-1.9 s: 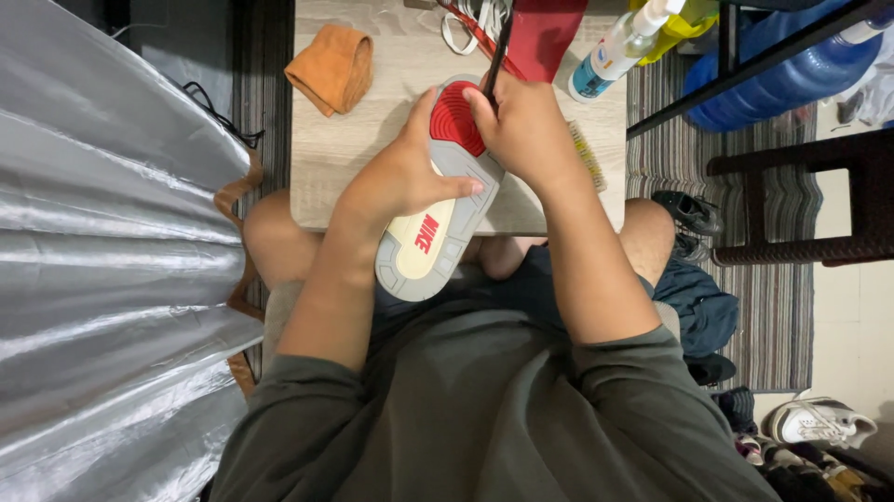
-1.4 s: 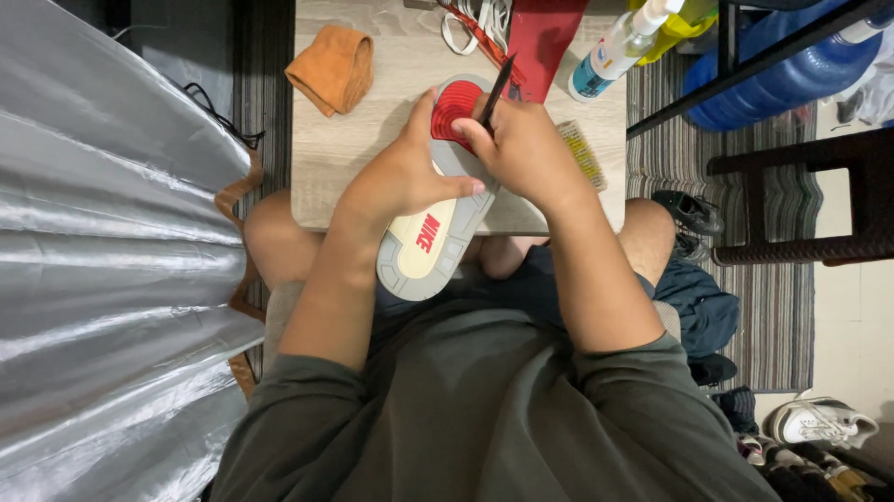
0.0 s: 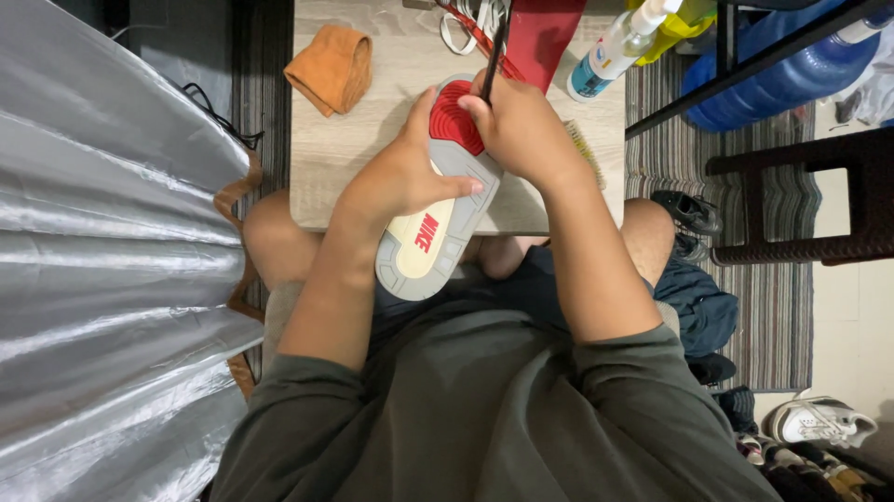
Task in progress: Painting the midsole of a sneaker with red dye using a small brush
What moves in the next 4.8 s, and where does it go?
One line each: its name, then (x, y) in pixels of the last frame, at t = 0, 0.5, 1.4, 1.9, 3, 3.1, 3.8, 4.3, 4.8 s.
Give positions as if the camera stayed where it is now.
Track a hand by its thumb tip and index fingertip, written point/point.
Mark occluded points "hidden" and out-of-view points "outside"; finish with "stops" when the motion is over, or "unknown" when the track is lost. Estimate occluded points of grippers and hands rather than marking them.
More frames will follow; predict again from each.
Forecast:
thin black brush: (493, 64) (488, 55) (506, 73) (480, 64) (488, 57) (486, 57) (491, 60) (507, 69) (501, 82)
right hand: (466, 97)/(477, 106) (462, 85)/(484, 109) (478, 93)/(487, 94) (458, 80)/(467, 90) (469, 70)/(482, 75) (467, 75)/(483, 86) (470, 78)/(502, 95) (476, 86)/(503, 112) (465, 108)/(514, 129)

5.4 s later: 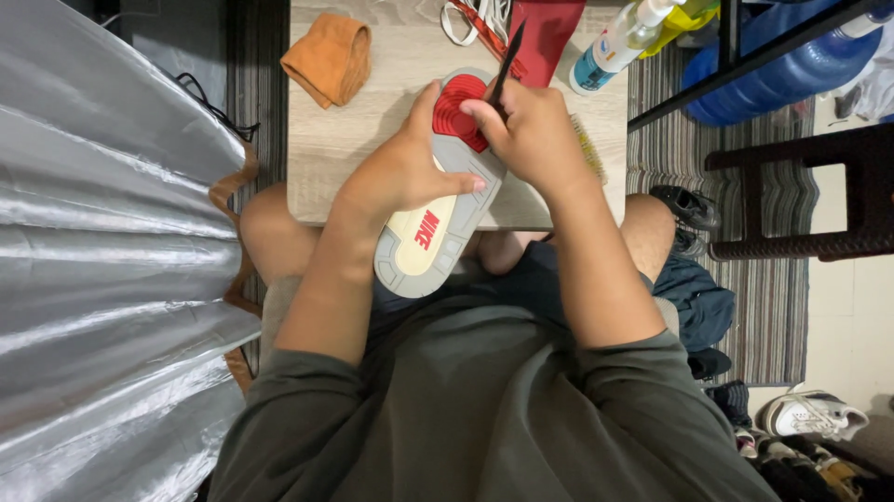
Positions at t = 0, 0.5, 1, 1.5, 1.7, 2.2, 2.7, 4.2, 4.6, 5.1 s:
thin black brush: (503, 74) (497, 80) (501, 85) (497, 83) (484, 85) (489, 86) (496, 86) (495, 82) (480, 97) (479, 94)

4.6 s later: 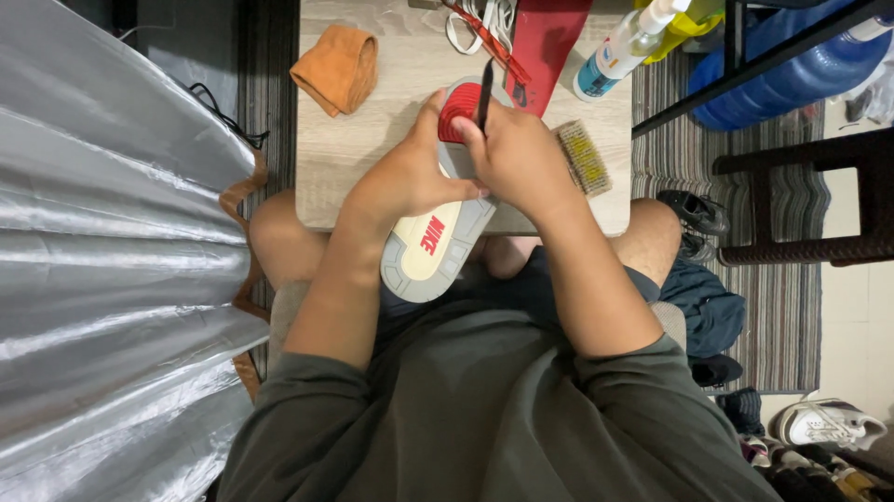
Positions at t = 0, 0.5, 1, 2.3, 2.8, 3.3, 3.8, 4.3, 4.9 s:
thin black brush: (483, 103) (482, 100) (484, 96) (561, 81) (542, 88) (510, 98) (515, 109) (519, 103) (525, 95)
right hand: (461, 121)/(475, 115) (461, 122)/(477, 119) (462, 120)/(479, 114) (508, 92)/(512, 111) (497, 104)/(508, 108) (475, 119)/(492, 126) (487, 116)/(491, 137) (491, 109)/(500, 130) (491, 110)/(497, 124)

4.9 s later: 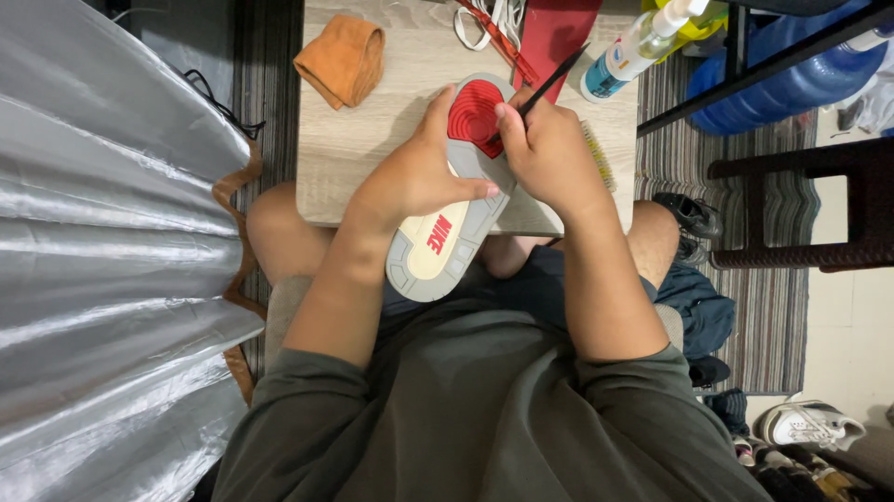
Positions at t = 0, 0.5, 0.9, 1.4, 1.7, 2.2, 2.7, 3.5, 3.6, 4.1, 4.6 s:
thin black brush: (536, 95) (538, 94) (535, 95) (544, 90) (544, 91) (550, 87) (554, 104) (554, 94) (549, 97) (523, 103) (522, 90)
right hand: (502, 109)/(507, 124) (502, 109)/(506, 127) (500, 109)/(506, 127) (504, 112)/(504, 119) (503, 113)/(506, 119) (501, 114)/(513, 111) (515, 107)/(514, 113) (521, 111)/(515, 114) (520, 115)/(514, 119) (493, 119)/(497, 123) (491, 118)/(502, 118)

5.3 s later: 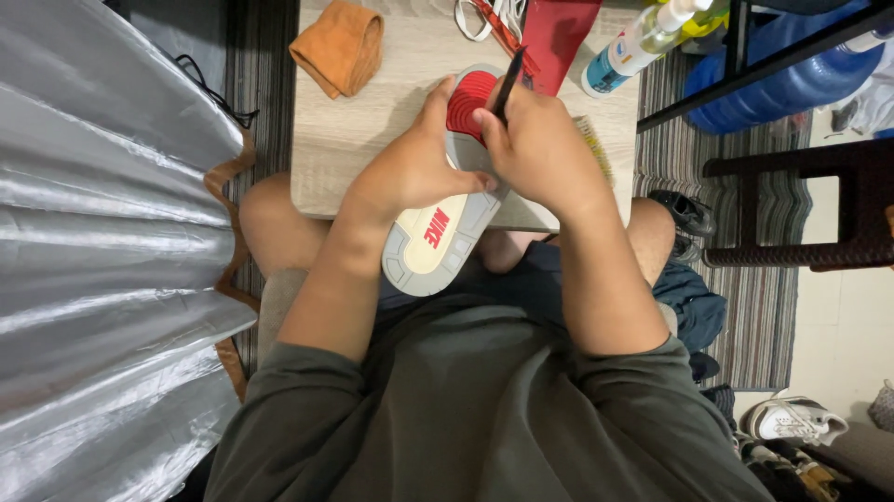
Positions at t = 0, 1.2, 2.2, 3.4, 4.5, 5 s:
thin black brush: (504, 92) (521, 86) (535, 65) (532, 91) (516, 90) (521, 84)
right hand: (482, 114)/(498, 115) (494, 110)/(498, 115) (509, 94)/(508, 99) (501, 106)/(512, 120) (482, 117)/(489, 112) (485, 113)/(495, 122)

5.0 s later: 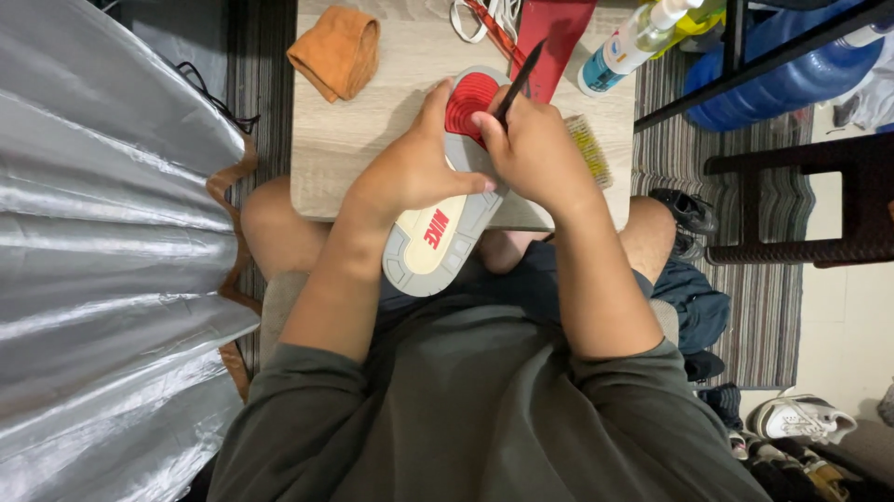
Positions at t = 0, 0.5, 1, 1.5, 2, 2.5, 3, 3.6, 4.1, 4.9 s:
thin black brush: (515, 85) (512, 93) (511, 91) (529, 76) (516, 52) (500, 92) (588, 105) (584, 122) (589, 112) (579, 118)
right hand: (481, 114)/(491, 123) (479, 118)/(492, 127) (478, 116)/(488, 119) (498, 107)/(497, 111) (494, 95)/(494, 93) (469, 125)/(490, 131) (535, 105)/(542, 114) (544, 118)/(554, 120) (564, 117)/(561, 116) (553, 124)/(555, 116)

